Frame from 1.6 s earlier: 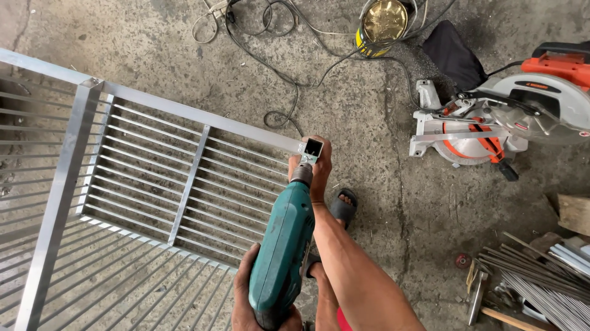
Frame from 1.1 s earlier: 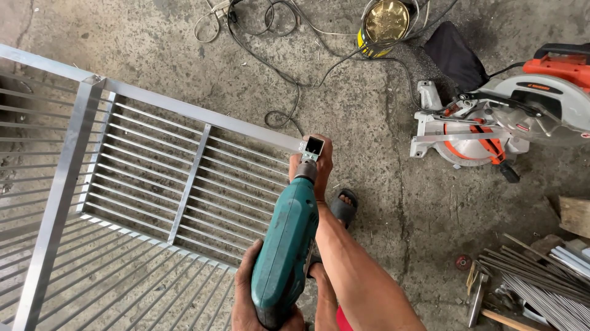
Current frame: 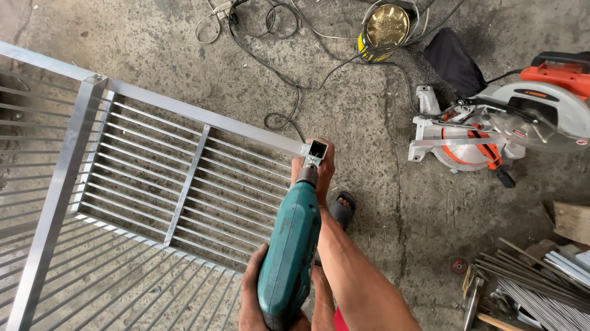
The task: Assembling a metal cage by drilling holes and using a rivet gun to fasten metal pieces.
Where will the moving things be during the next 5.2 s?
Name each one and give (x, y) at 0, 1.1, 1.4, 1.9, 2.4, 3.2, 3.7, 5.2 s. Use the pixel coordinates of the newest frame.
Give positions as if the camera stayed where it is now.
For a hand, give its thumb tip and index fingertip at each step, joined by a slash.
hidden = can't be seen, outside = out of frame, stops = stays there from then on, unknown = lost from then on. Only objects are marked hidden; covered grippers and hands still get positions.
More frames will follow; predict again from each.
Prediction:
teal electric drill: (289, 248) (292, 245) (293, 243) (294, 245) (299, 244) (300, 244) (297, 246) (319, 246)
left hand: (289, 304)/(262, 244) (296, 302)/(264, 235) (298, 301)/(266, 235) (299, 302)/(267, 238) (307, 300)/(273, 237) (311, 291)/(277, 239) (312, 296)/(272, 245) (327, 309)/(294, 259)
right hand: (302, 156)/(309, 144) (303, 151)/(313, 143) (305, 153)/(314, 143) (306, 153)/(314, 142) (307, 153)/(315, 143) (307, 155)/(316, 144) (311, 155)/(319, 145) (317, 151)/(323, 137)

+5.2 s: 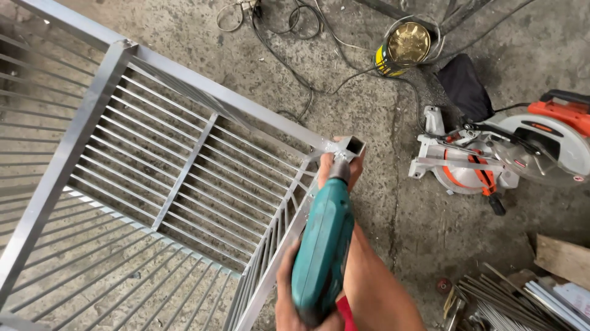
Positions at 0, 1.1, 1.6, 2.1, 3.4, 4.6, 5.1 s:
teal electric drill: (323, 244) outside outside outside outside stops
left hand: (321, 307)/(295, 253) outside outside outside outside outside outside
right hand: (331, 153)/(339, 140) (470, 70)/(464, 61) outside outside outside unknown

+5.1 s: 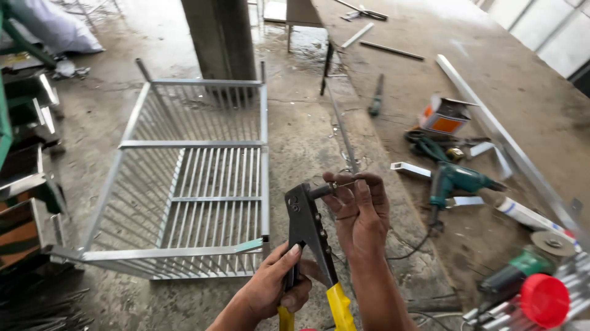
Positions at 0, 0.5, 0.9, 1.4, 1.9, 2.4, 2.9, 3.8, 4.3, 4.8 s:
black rivet gun with yellow handles: (311, 257) (173, 313) (195, 303) (223, 307) (227, 287) (233, 287) (233, 289) (237, 288) stops
small silver blind rivet: (343, 185) (211, 234) hidden hidden hidden hidden hidden hidden hidden hidden
left hand: (293, 246)/(309, 248) (172, 292)/(196, 298) (189, 284)/(204, 287) (225, 287)/(237, 293) (237, 270)/(238, 278) (243, 271)/(244, 279) (241, 270)/(243, 286) (249, 269)/(244, 275) (240, 270)/(242, 274) (245, 272)/(242, 271)
right hand: (365, 186)/(361, 180) (214, 236)/(217, 222) (207, 323)/(222, 315) (245, 322)/(246, 327) (250, 259)/(275, 249) (252, 256)/(264, 253) (256, 274)/(265, 266) (250, 304)/(234, 319) (254, 298)/(238, 312) (252, 297)/(234, 305)

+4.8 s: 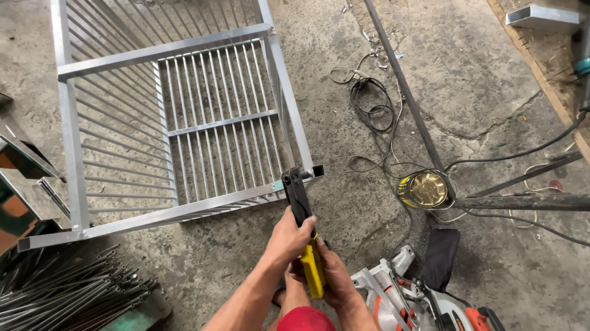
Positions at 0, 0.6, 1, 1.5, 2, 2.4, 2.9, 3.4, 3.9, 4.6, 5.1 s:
black rivet gun with yellow handles: (305, 232) (304, 233) (300, 237) (296, 244) (299, 243) (305, 245) (306, 246) (290, 242) (285, 251) (279, 253) (272, 258)
left hand: (307, 212)/(299, 209) (309, 207)/(310, 211) (304, 220)/(295, 214) (297, 225)/(297, 222) (302, 219)/(301, 225) (311, 214)/(308, 225) (314, 224)/(303, 226) (295, 219)/(294, 224) (296, 229)/(294, 245) (290, 243)/(290, 248) (278, 249)/(277, 257)
right hand: (324, 239)/(303, 250) (319, 240)/(297, 240) (327, 231)/(312, 234) (310, 239)/(299, 249) (315, 239)/(304, 260) (321, 241)/(303, 252) (316, 245)/(299, 249) (304, 242)/(294, 254) (305, 253)/(293, 258) (287, 200)/(313, 183) (292, 200)/(316, 182)

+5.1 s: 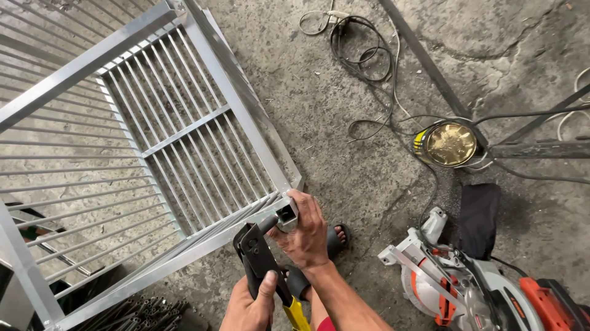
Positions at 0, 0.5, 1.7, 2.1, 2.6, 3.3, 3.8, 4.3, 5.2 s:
black rivet gun with yellow handles: (268, 283) (268, 291) (281, 294) (293, 288) (296, 279) (280, 281) (292, 272) (289, 262) outside
left hand: (271, 274)/(276, 276) (272, 285)/(276, 274) (285, 287)/(287, 270) (305, 280)/(305, 279) (310, 251)/(304, 264) (287, 262)/(288, 258) (288, 245)/(295, 252) (290, 239)/(291, 257) outside
right hand: (260, 228)/(289, 190) (257, 228)/(287, 193) (262, 229)/(286, 198) (267, 232)/(290, 202) (281, 215)/(294, 191) (276, 208)/(292, 185) outside/(317, 266) (305, 316)/(315, 276) (299, 204)/(290, 188)

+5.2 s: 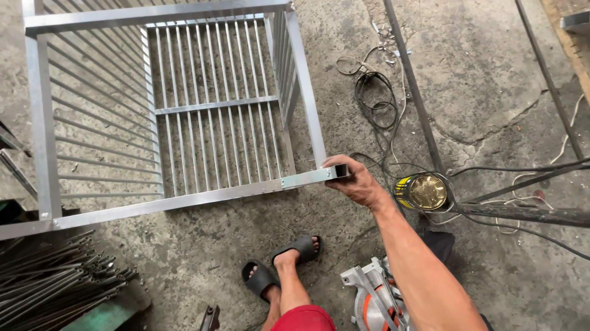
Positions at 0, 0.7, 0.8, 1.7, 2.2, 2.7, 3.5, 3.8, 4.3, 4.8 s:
black rivet gun with yellow handles: (210, 320) (245, 329) (248, 330) (233, 326) (224, 330) (222, 330) (219, 329) outside outside outside
left hand: (229, 322)/(216, 329) outside outside outside outside outside outside outside outside outside
right hand: (327, 185)/(327, 169) (308, 183)/(308, 181) (310, 183)/(309, 178) (293, 190)/(297, 179) (294, 186)/(290, 182) (291, 186)/(286, 178) (290, 175)/(292, 176) (286, 171)/(294, 171) (288, 172)/(296, 168) (287, 179)/(297, 171)

